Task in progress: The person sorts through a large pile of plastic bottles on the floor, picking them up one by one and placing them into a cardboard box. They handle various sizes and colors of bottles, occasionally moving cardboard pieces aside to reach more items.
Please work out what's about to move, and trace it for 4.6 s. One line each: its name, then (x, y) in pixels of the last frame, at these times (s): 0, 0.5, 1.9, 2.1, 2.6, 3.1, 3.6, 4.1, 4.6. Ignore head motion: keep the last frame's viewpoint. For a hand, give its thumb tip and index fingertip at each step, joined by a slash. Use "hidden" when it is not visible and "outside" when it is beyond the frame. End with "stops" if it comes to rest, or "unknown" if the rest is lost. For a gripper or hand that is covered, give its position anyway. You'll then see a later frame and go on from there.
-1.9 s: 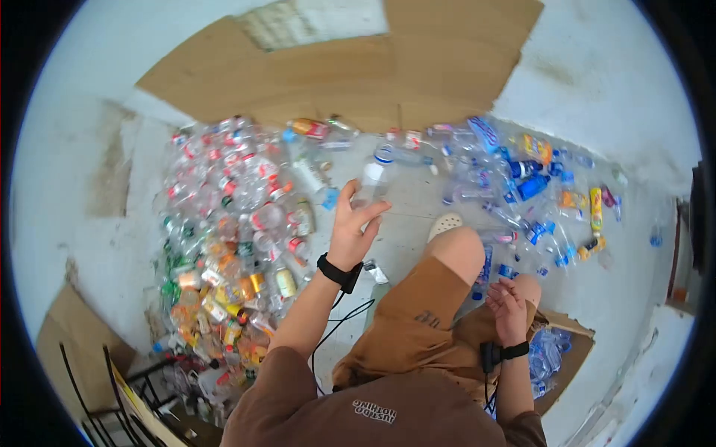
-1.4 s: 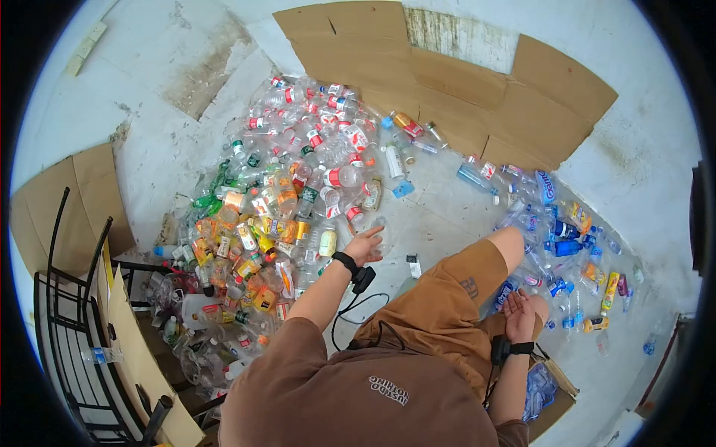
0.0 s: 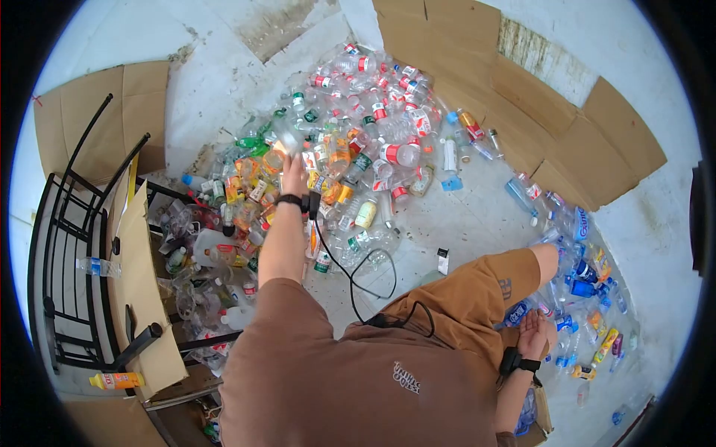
small clear bottle with green label: (288, 136) (310, 119) hidden hidden hidden hidden hidden hidden hidden
clear lavender-tinted bottle without label: hidden hidden (545, 241) (545, 241) (545, 241) (534, 241) (561, 298) (524, 416) (513, 410)
left hand: (297, 155)/(296, 152) (383, 240)/(382, 242) (395, 240)/(392, 239) (435, 229)/(435, 225) (519, 252)/(521, 240) (536, 249)/(539, 234) (587, 280)/(607, 290) (565, 285)/(594, 271) (503, 243)/(524, 221)
right hand: (542, 317)/(540, 309) (544, 323)/(543, 314) (546, 321)/(544, 313) (547, 314)/(546, 307) (558, 318)/(554, 313) (562, 316)/(555, 309) (585, 362)/(584, 341) (522, 436)/(524, 432) (526, 424)/(516, 431)

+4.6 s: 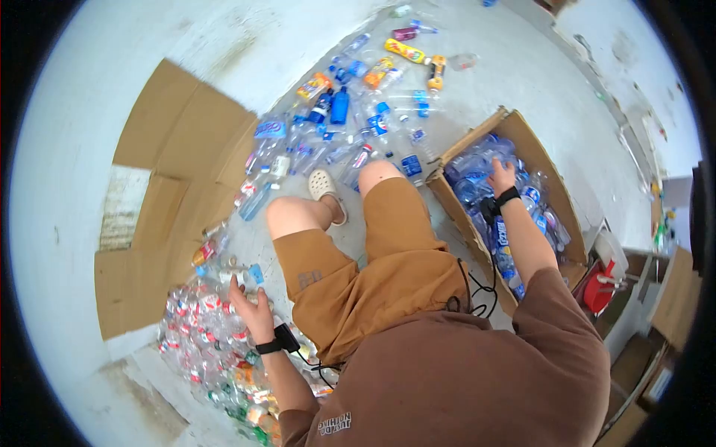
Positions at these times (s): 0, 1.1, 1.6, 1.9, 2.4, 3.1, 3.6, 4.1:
light blue transparent bottle: (255, 202) (255, 202) (267, 205) (296, 254) (247, 219) (381, 216) (573, 221) (554, 274)
left hand: (260, 293)/(234, 278) (270, 214)/(258, 206) (269, 212)/(257, 205) (301, 255)/(287, 259) (252, 234)/(224, 210) (365, 236)/(383, 198) (275, 249)/(248, 228) (264, 246)/(241, 227)
right hand: (493, 157)/(505, 161) (450, 172)/(452, 167) (448, 178)/(448, 178) (450, 181)/(450, 179) (384, 192)/(380, 167) (428, 243)/(432, 228) (572, 253)/(570, 250) (540, 288)/(542, 290)

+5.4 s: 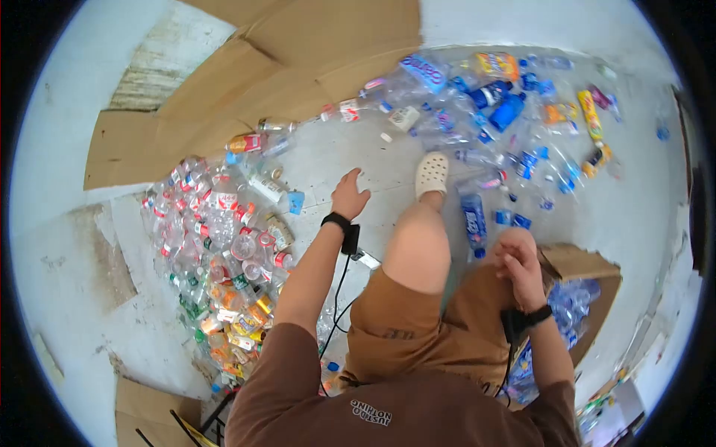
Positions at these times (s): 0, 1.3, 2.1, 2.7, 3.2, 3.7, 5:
clear bottle with red and white label: (349, 110) (226, 220) hidden hidden hidden hidden hidden
large Ganten water jug: (414, 82) (414, 82) (413, 82) (489, 118) (566, 354) (591, 369) (546, 382)
left hand: (367, 191)/(358, 170) (229, 229)/(237, 222) (393, 113)/(377, 102) (403, 154)/(401, 131) (483, 353)/(507, 336) (505, 371)/(533, 342) (342, 299)/(332, 272)
right hand: (507, 257)/(504, 244) (508, 241)/(503, 227) (519, 228)/(512, 216) (534, 237)/(519, 225) (571, 366)/(579, 326) (569, 395)/(572, 383) (622, 357)/(619, 352)

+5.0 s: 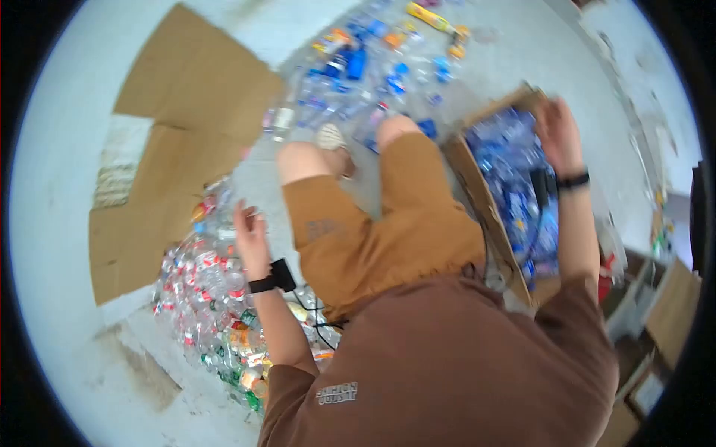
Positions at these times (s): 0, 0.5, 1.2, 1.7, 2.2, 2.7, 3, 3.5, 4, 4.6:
clear bottle with blue label and white cap: hidden hidden hidden hidden hidden hidden hidden (298, 77) (316, 74) (309, 70)
left hand: (259, 217)/(243, 201) (253, 235)/(239, 223) (262, 239)/(250, 228) (261, 252)/(250, 242) (258, 260)/(246, 251) (258, 246)/(246, 236) (257, 244)/(243, 232) (270, 182)/(260, 168) (311, 110)/(310, 91) (286, 124)/(278, 98)
right hand: (556, 99)/(544, 98) (537, 25)/(521, 32) (495, 125)/(476, 128) (471, 145)/(451, 149) (456, 145)/(439, 151) (460, 147)/(445, 152) (452, 145)/(436, 150) (378, 91)/(367, 99) (368, 84)/(357, 92) (355, 91)/(358, 93)

